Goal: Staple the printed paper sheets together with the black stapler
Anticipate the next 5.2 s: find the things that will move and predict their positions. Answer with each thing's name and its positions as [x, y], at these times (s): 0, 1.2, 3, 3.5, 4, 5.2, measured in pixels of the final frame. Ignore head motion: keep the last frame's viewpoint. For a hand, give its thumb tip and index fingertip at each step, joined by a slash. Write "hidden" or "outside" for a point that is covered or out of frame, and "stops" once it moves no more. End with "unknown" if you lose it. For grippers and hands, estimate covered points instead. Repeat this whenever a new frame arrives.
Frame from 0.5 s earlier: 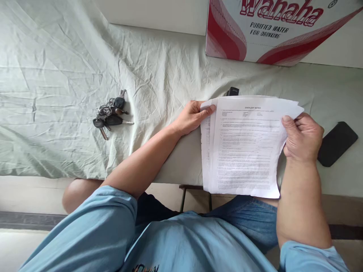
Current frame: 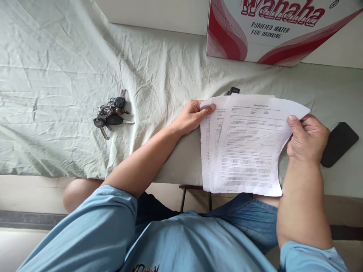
stack of printed paper sheets: [247, 145] [241, 145] [263, 101] [266, 97] [235, 152] [239, 165]
left hand: [217, 104]/[210, 118] [217, 101]/[213, 117] [205, 108]/[202, 99] [203, 95]/[200, 104] [215, 126]/[198, 127] [210, 119]/[213, 120]
right hand: [286, 118]/[290, 118] [271, 117]/[277, 113] unknown

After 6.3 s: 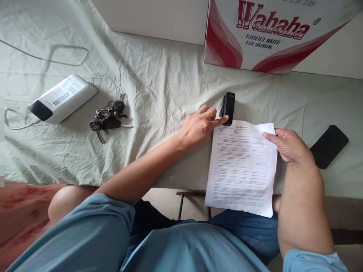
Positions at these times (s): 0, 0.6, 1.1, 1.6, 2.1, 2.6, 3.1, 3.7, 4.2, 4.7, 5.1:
stack of printed paper sheets: [242, 168] [243, 178] [238, 154] [241, 148] [240, 147] [245, 146] [240, 149] [242, 79] [264, 94] [265, 115] [264, 103]
black stapler: [228, 109] [230, 97] stops
left hand: [207, 123]/[226, 119] [215, 115]/[223, 111] [224, 124]/[214, 122] [213, 103]/[204, 121] [217, 110]/[210, 125] [213, 107]/[211, 122] [222, 123]/[213, 123] [193, 84]/[194, 80] [201, 110]/[199, 98] unknown
right hand: [257, 135]/[262, 135] [262, 150]/[264, 147] [264, 126]/[266, 122] [272, 121]/[275, 121] [276, 119]/[275, 127] [283, 120]/[286, 119] [273, 119]/[275, 123] [275, 128]/[270, 110] [293, 143]/[317, 117] [283, 135]/[302, 114] [284, 132]/[287, 119]

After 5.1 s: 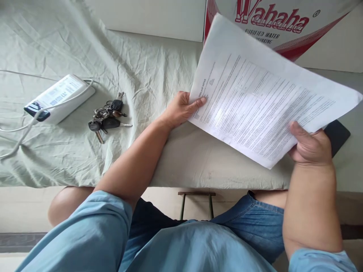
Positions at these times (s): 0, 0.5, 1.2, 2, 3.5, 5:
stack of printed paper sheets: [265, 97] [235, 152] [237, 166] [244, 164] [236, 147] [242, 144]
black stapler: [232, 90] [232, 90] [232, 90] [230, 103] [234, 91] [234, 91]
left hand: [209, 102]/[202, 107] [212, 128]/[198, 129] [211, 122]/[215, 119] [211, 119]/[229, 111] [223, 115]/[210, 117] [221, 115]/[216, 113]
right hand: [286, 126]/[289, 113] [263, 128]/[260, 114] [250, 140]/[256, 148] [258, 138]/[265, 143] [259, 125]/[262, 119] [270, 114]/[275, 114]

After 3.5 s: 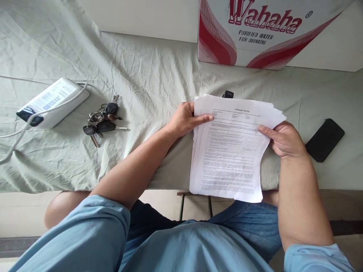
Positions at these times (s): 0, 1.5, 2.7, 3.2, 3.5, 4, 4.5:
stack of printed paper sheets: [233, 148] [238, 145] [270, 74] [263, 112] [263, 99] [234, 143] [233, 162]
left hand: [218, 117]/[206, 119] [216, 117]/[212, 115] [188, 94]/[197, 88] [200, 110]/[197, 98] [209, 110]/[203, 103] [205, 129]/[194, 129] [210, 133]/[205, 132]
right hand: [255, 126]/[258, 120] [266, 115]/[271, 114] [301, 135]/[336, 99] [277, 129]/[294, 100] [271, 129]/[285, 104] [295, 115]/[279, 114] [244, 129]/[246, 139]

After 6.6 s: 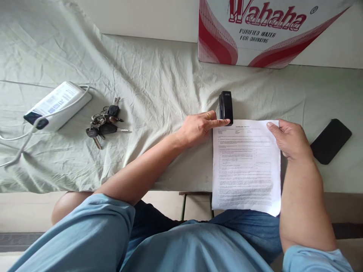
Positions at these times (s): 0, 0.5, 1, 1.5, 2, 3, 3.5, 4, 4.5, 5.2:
stack of printed paper sheets: hidden [250, 177] [244, 163] [239, 153] [247, 143] [244, 137] [245, 137] [243, 137] [241, 107] [274, 66]
black stapler: [226, 107] [225, 106] [221, 101] stops
left hand: [210, 125]/[225, 123] [209, 120]/[222, 115] [219, 109]/[217, 127] [218, 114]/[202, 117] unknown

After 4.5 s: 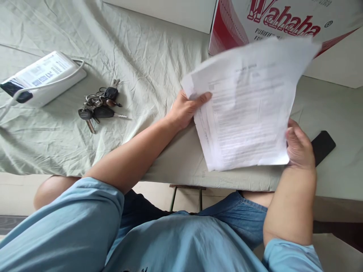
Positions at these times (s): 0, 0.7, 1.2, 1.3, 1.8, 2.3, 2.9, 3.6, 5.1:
stack of printed paper sheets: [245, 109] [286, 73] [268, 99] [268, 95] [267, 101] [235, 151] [234, 170] [239, 166] [237, 151]
left hand: [211, 91]/[209, 88] [201, 92]/[200, 78] [201, 104]/[197, 93] [203, 107]/[200, 98] [208, 112]/[205, 103] [211, 126]/[200, 127] [207, 129]/[208, 132] [212, 112]/[225, 108] [228, 114]/[208, 114]
right hand: [288, 128]/[280, 119] [287, 140]/[310, 118] [277, 148]/[313, 108] [276, 144]/[309, 110] [275, 137]/[288, 112] [335, 134]/[291, 124] [244, 137]/[245, 138] [255, 133]/[258, 134] [263, 129]/[268, 123]

